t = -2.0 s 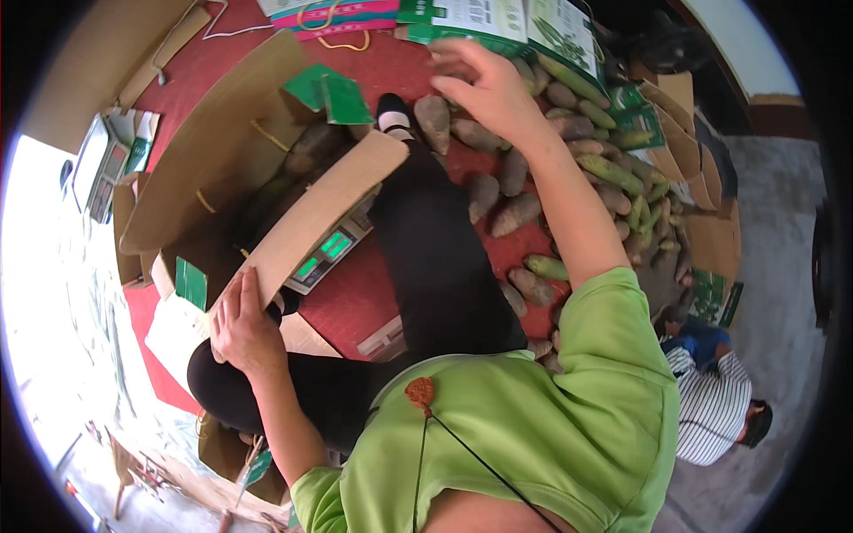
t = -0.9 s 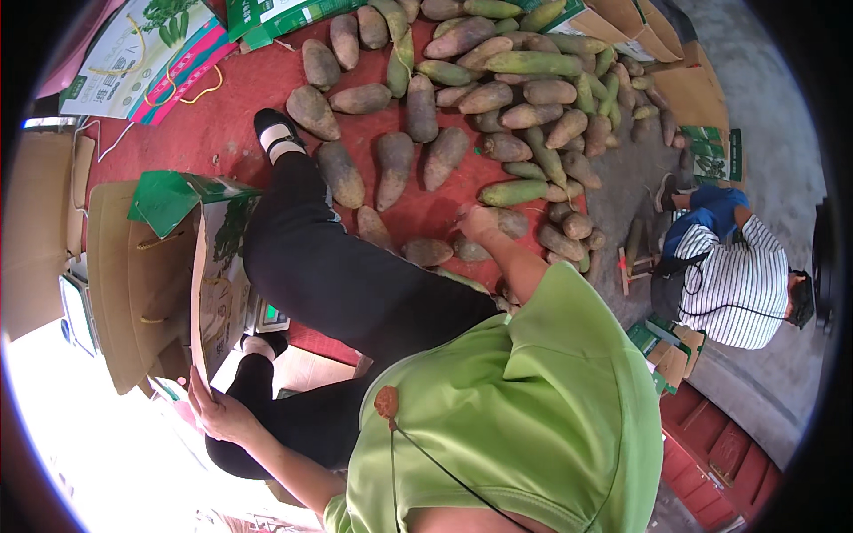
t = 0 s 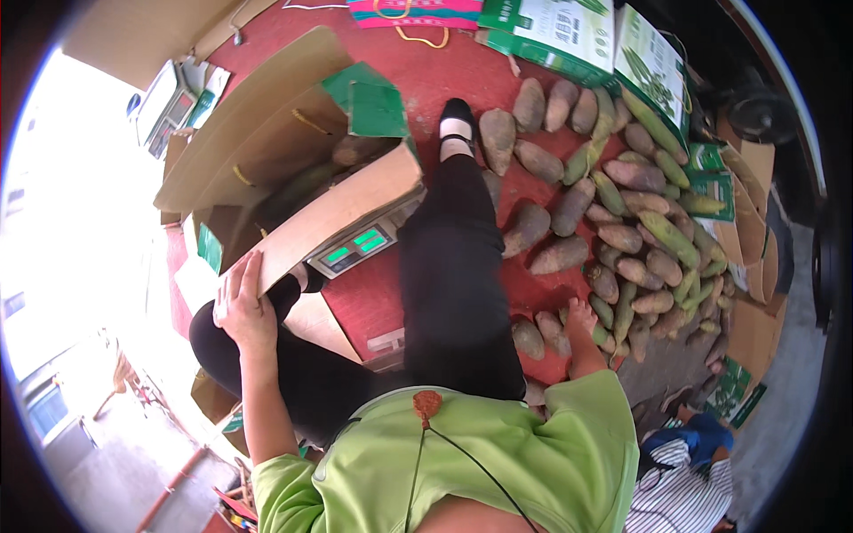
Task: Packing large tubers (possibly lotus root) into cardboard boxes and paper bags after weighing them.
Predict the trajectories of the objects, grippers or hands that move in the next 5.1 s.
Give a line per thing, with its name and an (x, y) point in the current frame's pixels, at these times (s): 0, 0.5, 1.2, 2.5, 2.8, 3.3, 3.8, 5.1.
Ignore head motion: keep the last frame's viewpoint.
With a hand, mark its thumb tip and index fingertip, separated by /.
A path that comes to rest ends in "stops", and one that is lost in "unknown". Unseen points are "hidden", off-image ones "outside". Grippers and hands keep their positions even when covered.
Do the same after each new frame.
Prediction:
open cardboard box with green flaps: (293, 180) (294, 185) (279, 191) (270, 203) (272, 208) (276, 204) (303, 175) (290, 178)
long green tuber: (600, 334) (582, 305) (588, 188) (287, 197) stops
left hand: (252, 288)/(256, 253) (264, 277)/(265, 254) (277, 285)/(272, 257) (259, 281)/(255, 260) (251, 276)/(243, 257) (243, 277)/(226, 254) (246, 263)/(229, 241) (253, 283)/(246, 264)
right hand: (571, 324)/(573, 305) (574, 308)/(590, 289) (608, 208)/(639, 181) (413, 107)/(409, 76) (544, 247)/(549, 248) (523, 322)/(521, 317) (524, 313)/(525, 308) (563, 252)/(588, 264)

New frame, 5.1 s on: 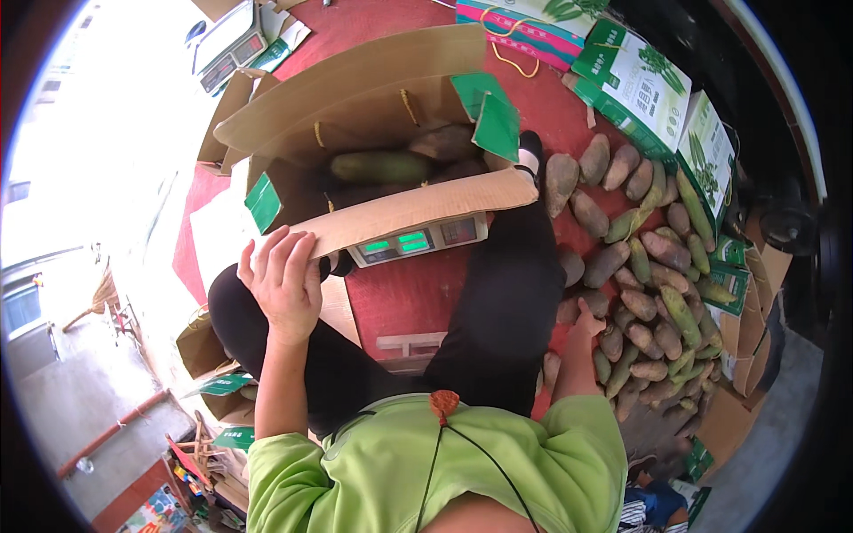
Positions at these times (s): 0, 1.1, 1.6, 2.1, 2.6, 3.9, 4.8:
open cardboard box with green flaps: (380, 160) (330, 170) (328, 178) (357, 191) (397, 164) (390, 154) (371, 142)
plump purple-brown tuber: (570, 310) (353, 148) (331, 192) stops
left hand: (306, 256)/(306, 234) (315, 256)/(324, 234) (314, 256)/(319, 235) (306, 243)/(320, 223) (306, 233)/(317, 211) (289, 232)/(290, 211) (275, 236)/(271, 217)
right hand: (582, 300)/(600, 316) (371, 163)/(329, 114) (339, 147)/(325, 99) (581, 295)/(582, 280) (522, 354)/(522, 349) (573, 342)/(576, 339) (568, 350)/(599, 332)

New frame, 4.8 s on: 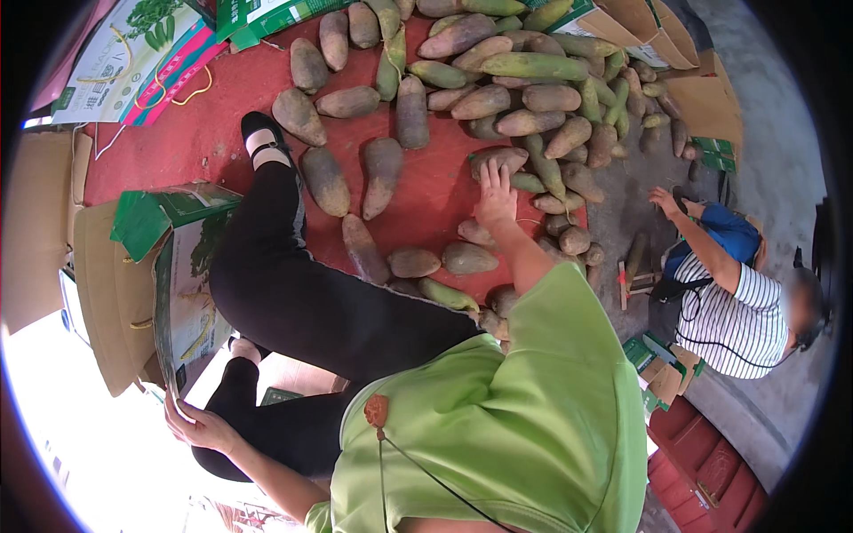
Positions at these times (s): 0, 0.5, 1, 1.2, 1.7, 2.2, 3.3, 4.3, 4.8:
open cardboard box with green flaps: (153, 293) (155, 284) (154, 280) (156, 281) (153, 288) (156, 282) (159, 309) (162, 318) (158, 306)
tapered brown tuber: (568, 137) (568, 137) (568, 137) (568, 137) (570, 136) (572, 147) (268, 110) (149, 323) hidden
left hand: (176, 402)/(167, 394) (175, 396)/(168, 388) (174, 397)/(165, 391) (175, 396)/(165, 392) (174, 405)/(164, 401) (173, 398)/(164, 393) (197, 395)/(188, 383) (188, 394)/(175, 384) (178, 401)/(161, 395)
right hand: (481, 205)/(489, 163) (512, 180)/(528, 181) (501, 161)/(513, 167) (531, 155)/(543, 160) (553, 139)/(556, 149) (564, 155)/(564, 162) (336, 103)/(320, 90) (99, 323)/(89, 298) (460, 213)/(461, 209)

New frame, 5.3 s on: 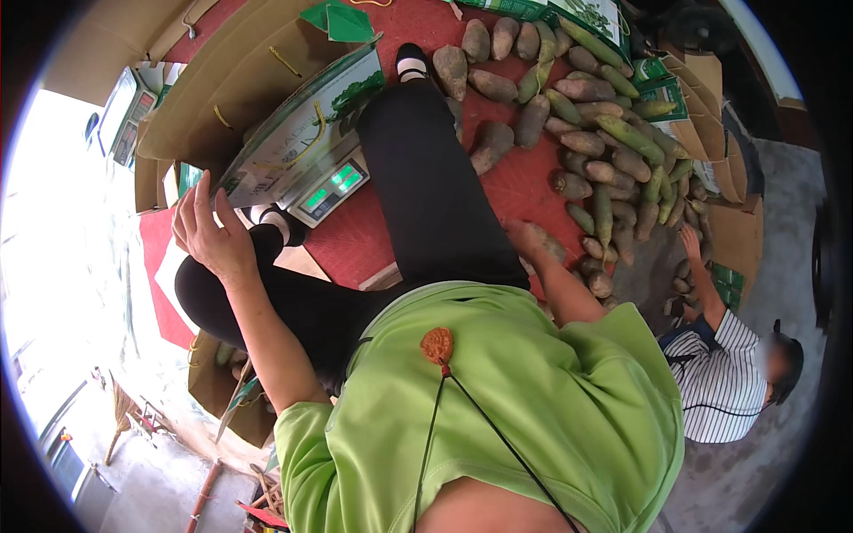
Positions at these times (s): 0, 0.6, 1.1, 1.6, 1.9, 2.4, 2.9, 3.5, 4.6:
left hand: (218, 191)/(207, 172) (215, 191)/(203, 173) (212, 191)/(200, 175) (211, 192)/(200, 175) (203, 193)/(193, 180) (199, 188)/(188, 174) (202, 186)/(186, 174) (203, 189)/(186, 174) (195, 200)/(175, 187)
right hand: (508, 238)/(503, 236) (501, 242)/(500, 238) (490, 238)/(492, 236) (491, 238)/(488, 236) (498, 250)/(495, 245) (530, 278)/(526, 272) (497, 280)/(496, 280) (488, 274)/(495, 255) (542, 135)/(546, 132)

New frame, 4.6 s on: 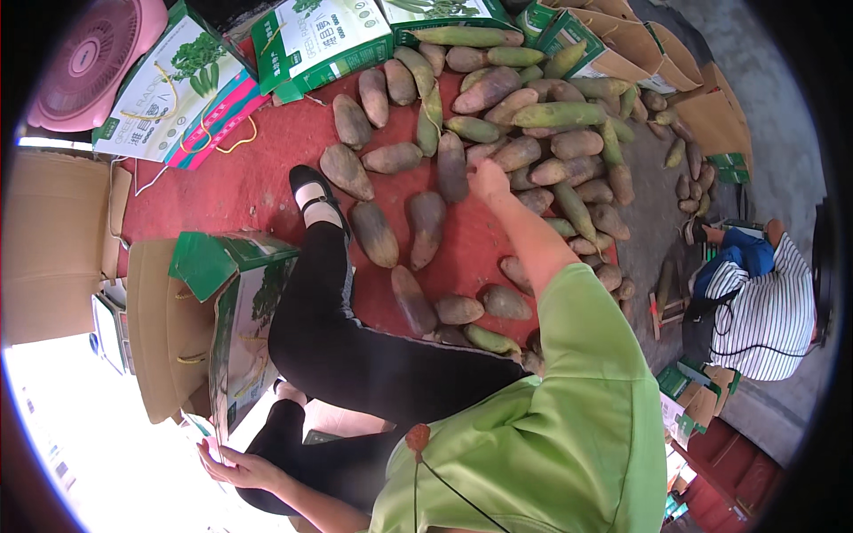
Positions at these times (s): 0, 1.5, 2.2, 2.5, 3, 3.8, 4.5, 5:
tapered green tuber: (473, 129) (473, 159) (399, 174) (228, 188) (227, 284) stops
left hand: (216, 447)/(197, 444) (240, 449)/(227, 434) (239, 456)/(225, 443) (235, 456)/(221, 444) (227, 455)/(214, 442) (225, 474)/(204, 466) (383, 471)/(359, 464) (392, 471)/(373, 462)
right hand: (469, 175)/(472, 167) (476, 174)/(488, 155) (402, 216)/(399, 165) (224, 297)/(174, 221) (335, 241)/(347, 236) (466, 297)/(465, 293) (465, 305)/(465, 302) (482, 273)/(482, 272)

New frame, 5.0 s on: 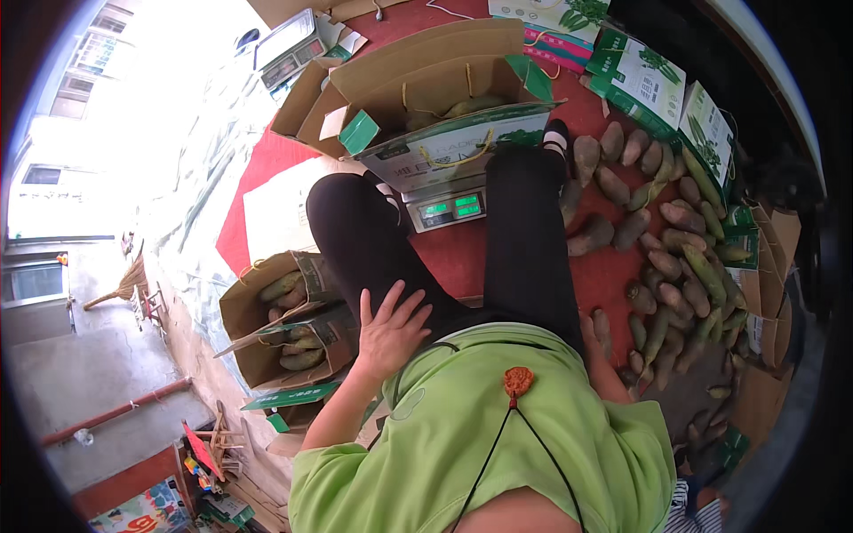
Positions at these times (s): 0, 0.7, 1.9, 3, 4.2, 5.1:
left hand: (424, 333)/(426, 308) (342, 221)/(337, 195) (315, 199)/(315, 184) (324, 196)/(322, 179) (380, 318)/(370, 307) (321, 227)/(319, 219)
right hand: (565, 317)/(563, 317) (566, 325)/(566, 323) (563, 341)/(563, 335) (570, 316)/(566, 321) (574, 288)/(571, 288) (613, 279)/(613, 275)

